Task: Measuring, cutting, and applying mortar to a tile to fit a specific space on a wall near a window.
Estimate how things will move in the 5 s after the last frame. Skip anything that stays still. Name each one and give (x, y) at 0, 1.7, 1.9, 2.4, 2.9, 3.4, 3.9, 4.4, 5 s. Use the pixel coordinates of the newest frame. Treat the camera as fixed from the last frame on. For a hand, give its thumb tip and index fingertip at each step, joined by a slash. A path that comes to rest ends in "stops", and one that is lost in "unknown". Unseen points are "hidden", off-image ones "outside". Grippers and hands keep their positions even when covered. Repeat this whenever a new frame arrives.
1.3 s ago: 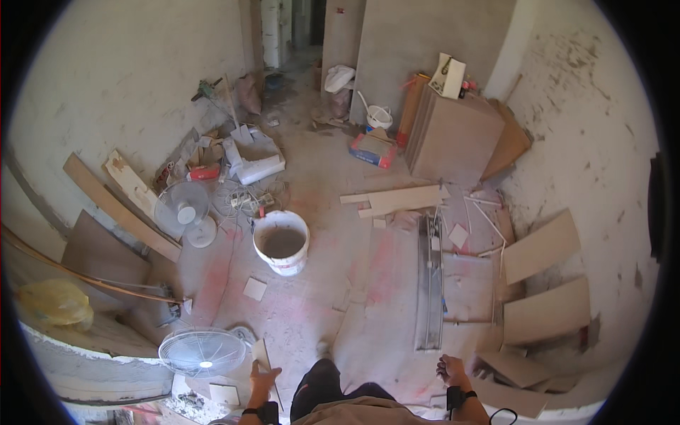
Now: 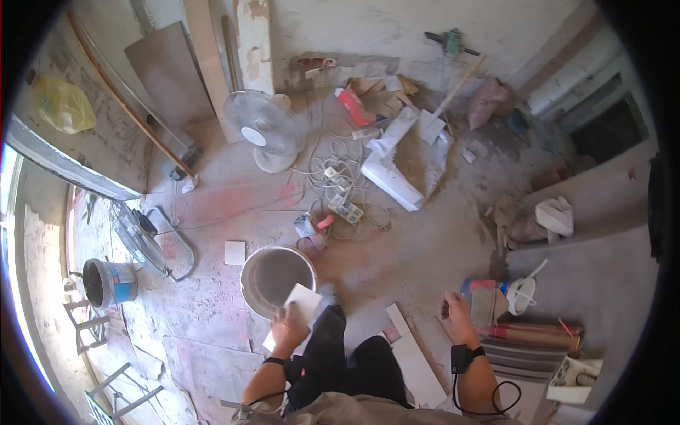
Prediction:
beige rectangular tile: (293, 318) (302, 289) stops
red-handled electric tile saw: (311, 231) (340, 230) (345, 232) (330, 245) (326, 243) stops
left hand: (303, 324)/(291, 301) (315, 286)/(299, 272) (320, 281)/(299, 269) stops
right hand: (445, 290)/(442, 298) (337, 217)/(334, 221) (348, 218)/(338, 219) (337, 224)/(324, 222) (334, 224)/(326, 226) (334, 222)/(333, 228) (334, 223)/(331, 227) (334, 222)/(321, 221) (333, 224)/(329, 228)

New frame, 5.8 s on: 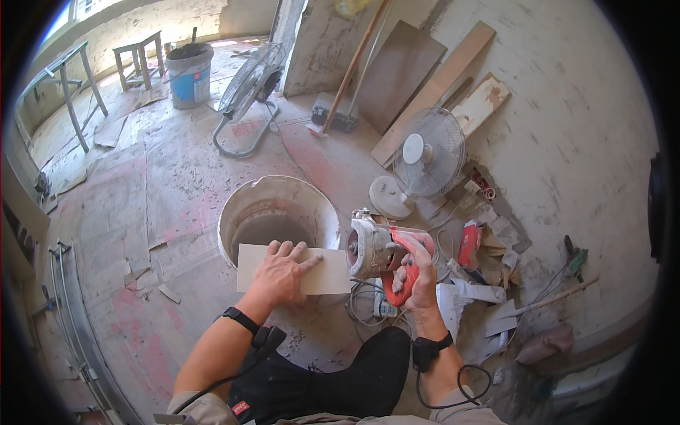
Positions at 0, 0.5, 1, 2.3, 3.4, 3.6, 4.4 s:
red-handled electric tile saw: (387, 253) (385, 255) (383, 259) (384, 269) (387, 277) stops
right hand: (420, 246)/(406, 254) (420, 250)/(405, 256) (421, 251)/(404, 247) (424, 263)/(405, 257) (426, 269)/(408, 270) (422, 273)/(404, 268) (422, 271)/(404, 265)

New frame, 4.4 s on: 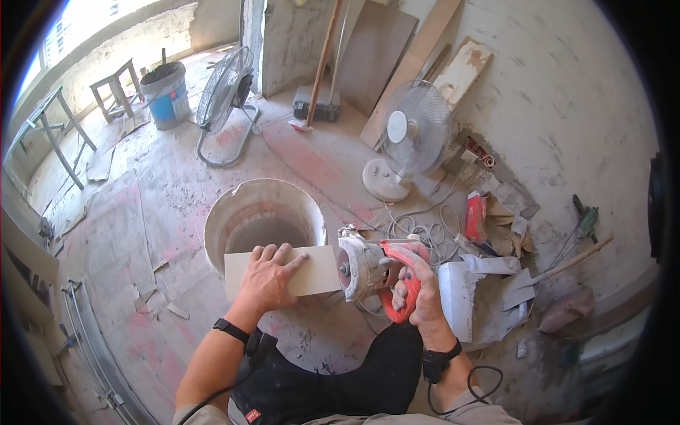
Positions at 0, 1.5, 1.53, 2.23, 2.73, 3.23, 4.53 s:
red-handled electric tile saw: (379, 269) (377, 271) (376, 271) (374, 258) (378, 272) (378, 267) (351, 276)
right hand: (417, 258)/(398, 253) (413, 258)/(391, 254) (411, 257)/(390, 253) (408, 244)/(394, 255) (416, 257)/(403, 269) (415, 250)/(400, 261) (379, 273)/(377, 278)

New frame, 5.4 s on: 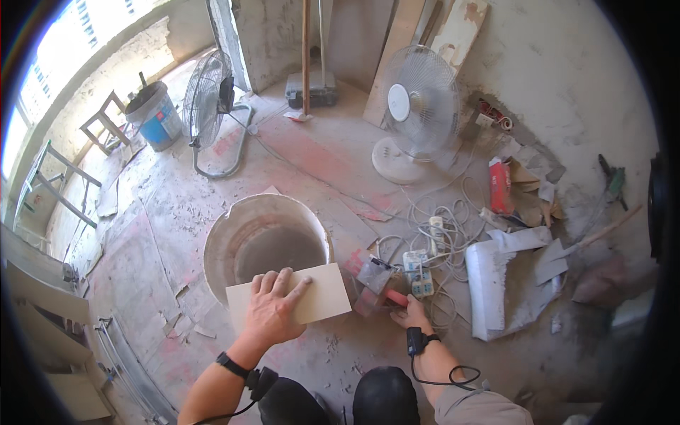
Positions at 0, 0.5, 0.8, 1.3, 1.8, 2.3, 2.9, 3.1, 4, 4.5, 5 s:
beige rectangular tile: (288, 299) (230, 382) hidden (30, 290) (36, 174) (62, 139) (88, 75) (99, 61) (170, 2) outside outside
red-handled electric tile saw: (378, 287) (365, 261) (365, 261) (365, 261) hidden hidden hidden hidden hidden hidden hidden
left hand: (297, 315)/(306, 278) outside/(243, 373) unknown
right hand: (404, 292)/(399, 294) (234, 394)/(249, 326) unknown

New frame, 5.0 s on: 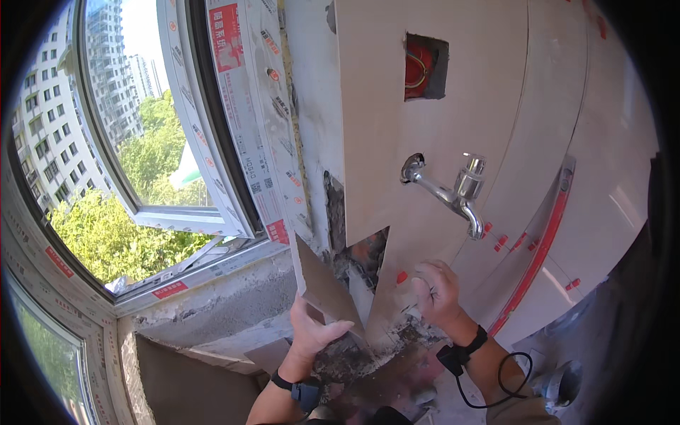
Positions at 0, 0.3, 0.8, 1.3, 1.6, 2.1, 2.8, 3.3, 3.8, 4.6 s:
beige rectangular tile: (327, 292) (301, 271) (337, 250) (341, 245) (349, 234) (354, 229) (360, 228) (370, 227) (374, 228) (388, 221)
left hand: (349, 319)/(323, 281) (329, 305)/(309, 260) (357, 264)/(314, 221) (367, 261)/(323, 219) (374, 250)/(330, 213) (381, 249)/(340, 213) (384, 245)/(346, 208) (391, 242)/(360, 206) (393, 241)/(364, 201) unknown
right hand: (412, 278)/(417, 265) (386, 263)/(401, 247) (383, 251)/(399, 240) (373, 267)/(378, 264) (366, 265)/(374, 264) (371, 258)/(378, 258) (375, 256)/(383, 258) (383, 254)/(393, 253) (382, 255)/(394, 256) (386, 255)/(398, 259)

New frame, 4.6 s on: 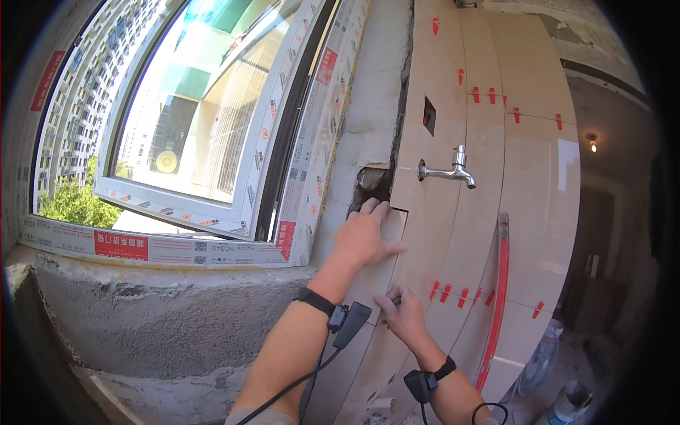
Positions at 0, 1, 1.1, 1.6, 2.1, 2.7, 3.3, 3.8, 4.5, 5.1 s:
beige rectangular tile: (379, 260) (371, 264) (373, 265) (370, 263) (369, 262) (367, 264) (363, 265) (364, 262) (369, 277) (364, 263)
right hand: (377, 296)/(389, 301) (374, 297)/(385, 301) (375, 297)/(386, 302) (371, 298)/(385, 300) (372, 297)/(385, 301) (368, 297)/(380, 301) (361, 304)/(372, 308) (365, 304)/(376, 307) (375, 329)/(385, 330) (422, 383)/(426, 386)

